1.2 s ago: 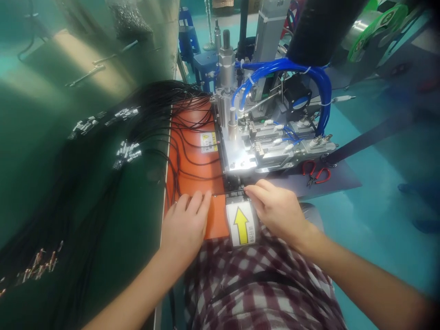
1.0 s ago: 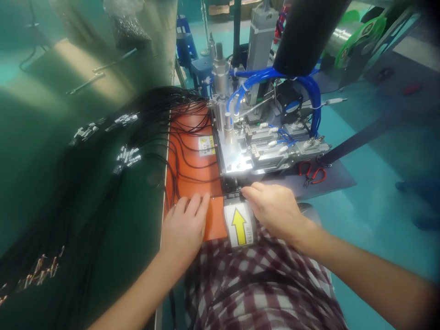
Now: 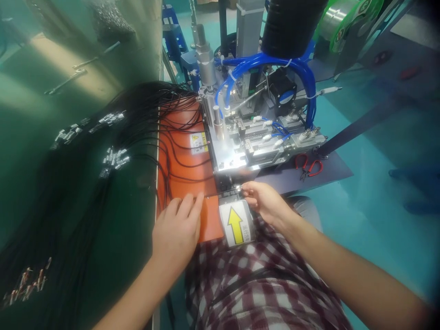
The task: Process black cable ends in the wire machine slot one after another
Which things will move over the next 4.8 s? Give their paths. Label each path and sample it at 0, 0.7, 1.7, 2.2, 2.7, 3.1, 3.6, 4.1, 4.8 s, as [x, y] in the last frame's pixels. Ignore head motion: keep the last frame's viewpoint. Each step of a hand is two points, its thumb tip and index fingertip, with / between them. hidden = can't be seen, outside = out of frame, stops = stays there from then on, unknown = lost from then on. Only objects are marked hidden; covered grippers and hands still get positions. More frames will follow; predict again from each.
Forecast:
black cable with stripped end: [210, 196] [210, 196] [210, 196] [208, 197] [199, 181] [198, 178] [199, 179] [199, 178] [194, 182]
black cable with stripped end: hidden hidden hidden hidden hidden hidden [181, 310] [202, 305] [205, 258]
left hand: [192, 212]/[200, 196] [193, 211]/[199, 196] [193, 211]/[200, 196] [190, 210]/[199, 195] [186, 185]/[194, 183] [196, 181]/[193, 177] [199, 179]/[197, 171] [198, 179]/[195, 177] [156, 198]/[165, 195]
right hand: [243, 188]/[250, 192] [244, 188]/[250, 194] [261, 192]/[268, 200] [274, 226]/[284, 234] [268, 240]/[278, 246] [259, 252]/[271, 259] [184, 320]/[186, 304] [211, 320]/[209, 308] [233, 302]/[231, 289]

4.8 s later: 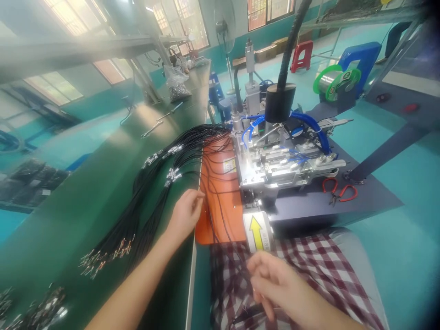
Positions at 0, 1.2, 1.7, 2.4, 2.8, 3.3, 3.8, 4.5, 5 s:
black cable with stripped end: [230, 247] [246, 235] [255, 217] [248, 207] [249, 208] [249, 207] [248, 209] [249, 210] [252, 210]
left hand: [200, 199]/[205, 199] [246, 241]/[248, 242] [264, 221]/[266, 224] [257, 207]/[250, 216] [256, 208]/[252, 214] [257, 209]/[263, 206] [254, 212]/[257, 208] [254, 210]/[253, 215] [258, 211]/[260, 204]
right hand: [250, 283]/[250, 277] [266, 243]/[266, 237] [269, 216]/[269, 222] [262, 204]/[256, 200] [262, 211]/[256, 210] [261, 207]/[262, 214] [258, 211]/[261, 217] [264, 214]/[263, 221] [261, 213]/[262, 220]

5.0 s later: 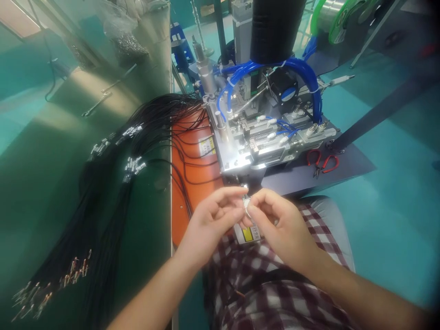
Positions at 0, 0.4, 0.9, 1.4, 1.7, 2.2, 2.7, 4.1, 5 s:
left hand: [246, 207]/[247, 196] [245, 208]/[244, 210] [241, 209]/[237, 215] [246, 209]/[244, 215] [249, 211]/[243, 218] [249, 213]/[245, 219] [248, 211]/[245, 215] [242, 205]/[237, 217] [244, 207]/[239, 217]
right hand: [249, 207]/[251, 217] [251, 206]/[253, 215] [254, 216]/[255, 227] [255, 211]/[257, 221] [253, 209]/[248, 208] [250, 203]/[252, 214] [249, 202]/[253, 214] [256, 211]/[248, 202] [258, 209]/[252, 207]

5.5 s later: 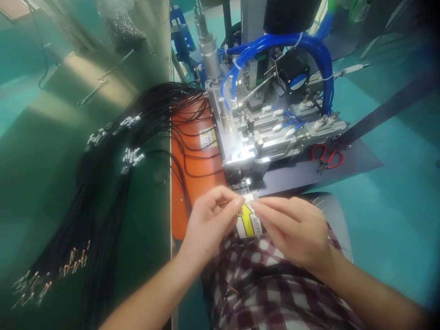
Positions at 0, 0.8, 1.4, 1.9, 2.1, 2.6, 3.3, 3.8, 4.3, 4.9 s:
black cable with stripped end: [238, 198] [241, 201] [238, 201] [237, 203] [238, 202] [240, 201] [246, 204] [242, 204] [240, 204] [239, 199]
left hand: [245, 197]/[239, 210] [249, 201]/[243, 205] [245, 200]/[241, 209] [244, 199]/[241, 209] [244, 199]/[241, 208] [246, 198]/[245, 206] [256, 208]/[253, 210] [251, 204]/[248, 212] [250, 206]/[247, 213] [245, 197]/[245, 209]
right hand: [265, 214]/[251, 208] [253, 205]/[254, 213] [247, 199]/[252, 206] [249, 200]/[256, 211] [249, 201]/[256, 211] [251, 199]/[260, 213] [256, 198]/[264, 208] [252, 195]/[258, 204] [246, 196]/[249, 203] [250, 191]/[254, 202]

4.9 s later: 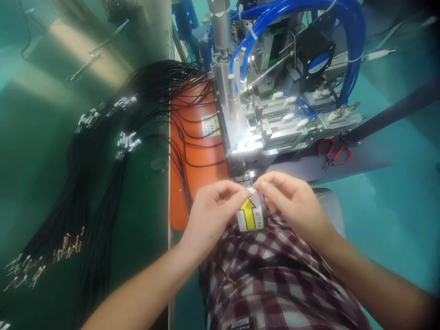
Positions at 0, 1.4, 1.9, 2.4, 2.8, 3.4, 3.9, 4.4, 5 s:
black cable with stripped end: [243, 192] [244, 192] [243, 193] [244, 193] [243, 196] [245, 195] [245, 188] [246, 172] [246, 172]
left hand: [250, 190]/[249, 202] [253, 193]/[249, 199] [252, 192]/[248, 201] [254, 193]/[248, 201] [254, 197]/[251, 205] [253, 194]/[249, 203] [253, 187]/[249, 197] [245, 174]/[251, 176] [241, 177]/[250, 175]
right hand: [256, 184]/[259, 195] [254, 192]/[258, 200] [252, 193]/[256, 199] [256, 194]/[258, 201] [252, 192]/[254, 199] [254, 188]/[261, 201] [255, 187]/[257, 192] [256, 167]/[261, 177] [254, 170]/[260, 179]

